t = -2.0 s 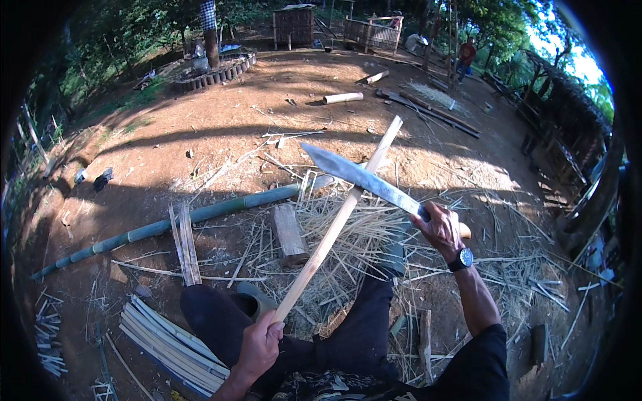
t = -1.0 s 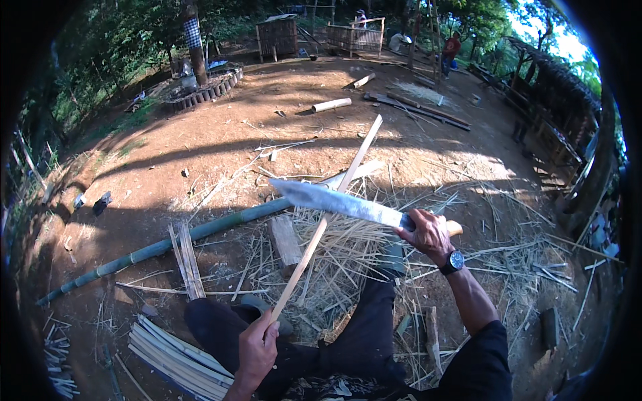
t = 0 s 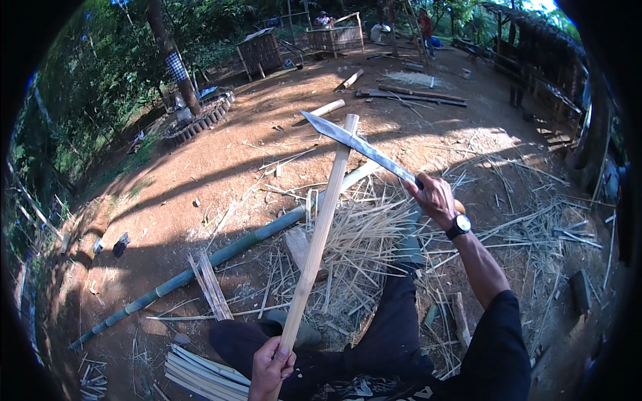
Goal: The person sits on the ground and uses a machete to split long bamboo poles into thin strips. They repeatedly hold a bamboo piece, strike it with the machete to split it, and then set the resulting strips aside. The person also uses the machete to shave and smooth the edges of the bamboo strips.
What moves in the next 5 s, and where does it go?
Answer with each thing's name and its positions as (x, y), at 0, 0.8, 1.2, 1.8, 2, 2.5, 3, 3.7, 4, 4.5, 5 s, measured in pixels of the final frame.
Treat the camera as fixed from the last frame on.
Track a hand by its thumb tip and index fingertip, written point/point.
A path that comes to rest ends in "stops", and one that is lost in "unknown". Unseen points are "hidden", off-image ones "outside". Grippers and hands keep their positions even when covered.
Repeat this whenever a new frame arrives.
machete with wooden handle: (381, 160) (374, 184) (377, 178) (400, 140) (366, 129) (360, 141) (370, 135) (373, 147) (358, 155) (343, 158) (341, 189)
flat bamboo strip with green back: (319, 241) (321, 234) (323, 233) (320, 223) (330, 226) (337, 188) (345, 184) (343, 193) (334, 200) (338, 222) (350, 230)
left hand: (286, 345)/(293, 342) (285, 348)/(294, 345) (285, 347)/(294, 343) (310, 289)/(318, 283) (326, 271)/(334, 265) (338, 269)/(322, 247) (340, 320)/(345, 317) (343, 314)/(345, 301) (341, 298)/(329, 283) (358, 299)/(344, 278) (302, 242)/(291, 225)
right hand: (402, 191)/(420, 192) (405, 202)/(422, 202) (408, 201)/(426, 201) (390, 173)/(384, 184) (355, 172)/(352, 178) (340, 179)/(337, 182) (347, 165)/(336, 173) (353, 168)/(352, 172) (339, 189)/(341, 187) (329, 186)/(325, 200) (332, 207)/(329, 222)

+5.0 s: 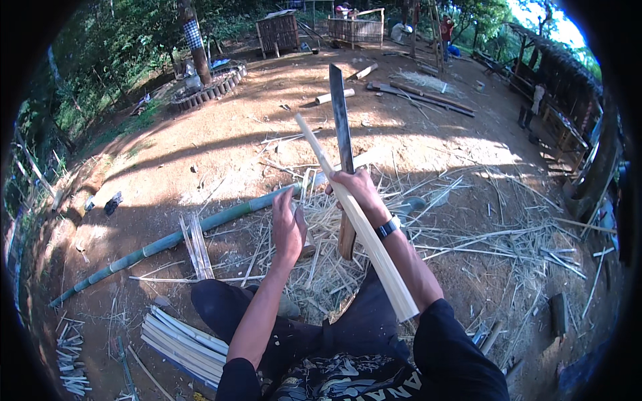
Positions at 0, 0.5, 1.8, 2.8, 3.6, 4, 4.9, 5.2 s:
machete with wooden handle: (345, 160) (348, 171) (329, 214) (376, 135) (372, 157) (366, 177) (350, 201) (391, 126)
flat bamboo strip with green back: (348, 200) (380, 182) (295, 217) (299, 228) (300, 230) (307, 225) (312, 225) (314, 234)
left hand: (300, 207)/(292, 190) (291, 192)/(294, 184) (301, 223)/(304, 227) (288, 270)/(285, 249) (285, 270)/(288, 253) (293, 274)/(291, 257) (284, 271)/(303, 266) (288, 285)/(302, 276)
right hand: (334, 176)/(330, 190) (353, 176)/(331, 199) (362, 228)/(376, 216) (398, 163)/(410, 175) (391, 185)/(406, 183) (395, 195)/(409, 190) (387, 212)/(403, 201) (413, 151)/(425, 164)

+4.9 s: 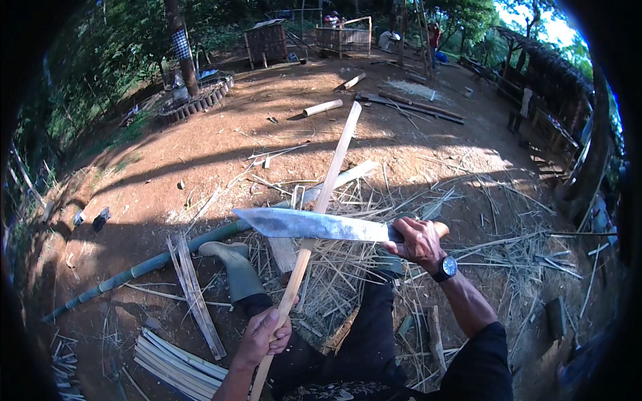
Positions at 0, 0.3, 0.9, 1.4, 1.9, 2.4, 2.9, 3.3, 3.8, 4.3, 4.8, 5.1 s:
machete with wooden handle: (343, 229) (386, 146) (348, 211) (389, 154) (347, 231) (375, 174) (405, 115) (342, 234) (371, 173) (362, 192) (430, 125) (366, 198)
flat bamboo strip with green back: (303, 259) (306, 267) (300, 258) (308, 261) (309, 259) (303, 253) (309, 258) (303, 259) (308, 263) (314, 261) (317, 266) (303, 261)
left hand: (275, 310)/(295, 301) (279, 323)/(294, 310) (273, 317)/(292, 313) (281, 322)/(298, 320) (280, 318)/(295, 321) (275, 310)/(293, 320) (273, 323)/(289, 333) (278, 313)/(292, 321) (280, 323)/(291, 331) (283, 319)/(293, 327) (282, 326)/(293, 336) (276, 317)/(291, 330)
right hand: (383, 240)/(399, 227) (409, 173)/(422, 185) (383, 226)/(401, 215) (409, 175)/(423, 181) (387, 239)/(404, 223) (406, 211)/(422, 211) (421, 152)/(433, 169) (381, 248)/(401, 231) (398, 203)/(415, 198) (394, 209)/(412, 198) (437, 159)/(445, 177) (396, 223)/(413, 216)

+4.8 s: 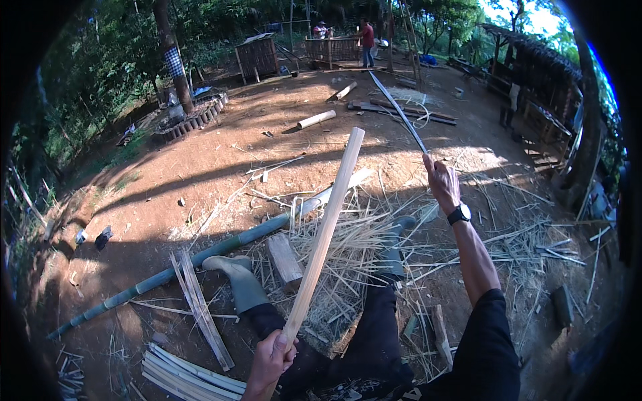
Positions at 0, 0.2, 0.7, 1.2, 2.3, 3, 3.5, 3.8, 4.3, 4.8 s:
machete with wooden handle: (411, 129) (354, 204) (380, 144) (317, 264) (308, 265) (388, 172) (401, 275) (394, 286) (403, 294) (403, 292)
flat bamboo strip with green back: (312, 273) (297, 268) (294, 267) (286, 262) (278, 272) (274, 286) (210, 305) (199, 325) (193, 390) (196, 388)
left hand: (282, 332)/(293, 341) (275, 323)/(291, 336) (271, 325)/(289, 335) (271, 302)/(289, 291) (270, 297)/(280, 292) (264, 309)/(276, 305) (205, 312)/(219, 309) (195, 323)/(202, 320) (184, 382)/(185, 380) outside
right hand: (421, 162)/(430, 178) (384, 226)/(401, 218) (401, 182)/(413, 196) (352, 266)/(367, 240) (342, 271)/(359, 253) (391, 181)/(394, 200) (399, 277)/(394, 287) (393, 287)/(386, 294) (400, 288)/(395, 296) (402, 285)/(395, 294)

